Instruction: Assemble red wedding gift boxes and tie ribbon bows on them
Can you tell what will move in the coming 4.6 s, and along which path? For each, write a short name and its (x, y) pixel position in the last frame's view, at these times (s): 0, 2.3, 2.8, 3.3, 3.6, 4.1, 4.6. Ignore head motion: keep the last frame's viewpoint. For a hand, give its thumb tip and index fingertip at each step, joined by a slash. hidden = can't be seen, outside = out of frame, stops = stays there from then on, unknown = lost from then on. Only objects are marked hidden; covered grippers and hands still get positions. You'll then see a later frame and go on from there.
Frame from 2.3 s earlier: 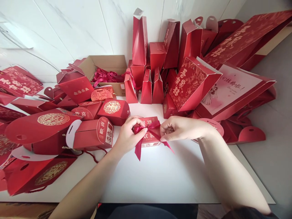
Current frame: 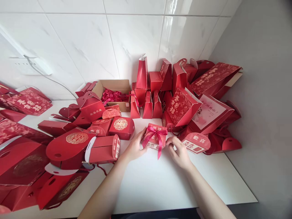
left hand: (148, 147)/(147, 128) (149, 142)/(148, 133) (147, 135)/(145, 142) (146, 134)/(144, 139) (143, 133)/(141, 139) (145, 134)/(144, 139) (145, 134)/(144, 140)

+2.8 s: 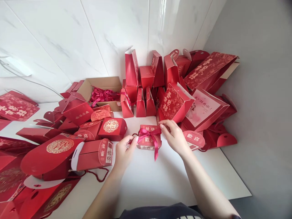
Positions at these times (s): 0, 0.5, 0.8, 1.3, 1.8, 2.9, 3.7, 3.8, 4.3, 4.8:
left hand: (138, 138)/(137, 144) (137, 137)/(136, 141) (134, 135)/(133, 141) (136, 136)/(136, 141) (136, 136)/(136, 142) (149, 138)/(143, 129) (146, 139)/(142, 128) (144, 138)/(140, 129) (142, 143)/(140, 144) (142, 141)/(142, 143)
right hand: (162, 126)/(159, 126) (155, 134)/(157, 140) (155, 135)/(158, 142) (155, 136)/(157, 144) (156, 134)/(159, 142) (152, 133)/(155, 135) (155, 133)/(157, 138) (154, 134)/(157, 139) (154, 138)/(156, 141) (155, 137)/(157, 142)

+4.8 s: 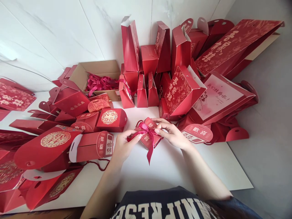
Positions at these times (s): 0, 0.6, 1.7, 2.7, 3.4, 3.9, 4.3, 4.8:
left hand: (142, 134)/(142, 136) (141, 134)/(140, 136) (140, 132)/(142, 132) (134, 136)/(142, 133) (131, 131)/(131, 131) (136, 131)/(130, 140) (136, 131)/(133, 138) (139, 143)/(139, 145)
right hand: (156, 130)/(158, 135) (157, 127)/(161, 132) (158, 124)/(161, 131) (157, 124)/(161, 131) (160, 123)/(160, 132) (157, 125)/(161, 133) (158, 125)/(161, 131) (162, 121)/(161, 131)

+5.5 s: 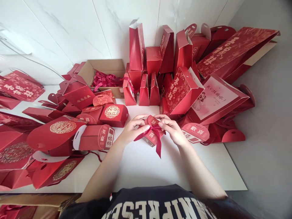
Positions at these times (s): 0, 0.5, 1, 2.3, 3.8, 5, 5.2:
small red gift box with ribbon bow: (152, 130) (151, 129) (151, 129) (150, 131) (145, 126) stops
left hand: (149, 126)/(144, 132) (144, 121)/(142, 129) (143, 123)/(139, 130) (142, 122)/(141, 130) (141, 122)/(132, 128) (134, 116)/(137, 115) (135, 117)/(137, 121)
right hand: (160, 122)/(161, 131) (158, 123)/(160, 131) (158, 123)/(160, 132) (157, 123)/(161, 133) (154, 127)/(159, 126) (162, 131)/(158, 131) (163, 126)/(159, 127)

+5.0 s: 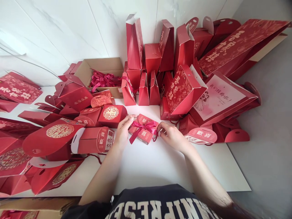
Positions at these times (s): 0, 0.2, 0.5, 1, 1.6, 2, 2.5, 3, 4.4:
small red gift box with ribbon bow: (144, 128) (144, 128) (146, 129) (145, 129) (146, 130) (148, 130) (146, 131) (147, 131) (147, 134)
left hand: (133, 118)/(137, 116) (135, 118)/(137, 122) (139, 120)/(136, 128) (138, 120)/(136, 128) (139, 119)/(141, 120) (140, 121)/(141, 128) (140, 121)/(142, 127) (140, 124)/(136, 132) (144, 150)/(141, 115)
right hand: (163, 132)/(159, 132) (163, 127)/(160, 129) (151, 133)/(153, 132) (149, 131)/(149, 133) (150, 133)/(151, 134) (160, 123)/(157, 121) (153, 125)/(155, 133) (155, 125)/(158, 134) (161, 124)/(154, 121)

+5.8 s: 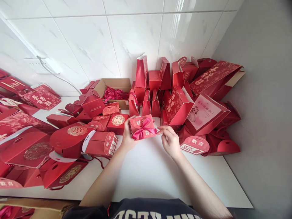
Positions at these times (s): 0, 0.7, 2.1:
small red gift box with ribbon bow: (142, 128) (148, 129) (148, 133)
left hand: (146, 137)/(134, 117) (144, 137)/(139, 121) (146, 140)/(141, 122)
right hand: (164, 134)/(157, 134) (162, 128)/(160, 124) (172, 128)/(166, 128)

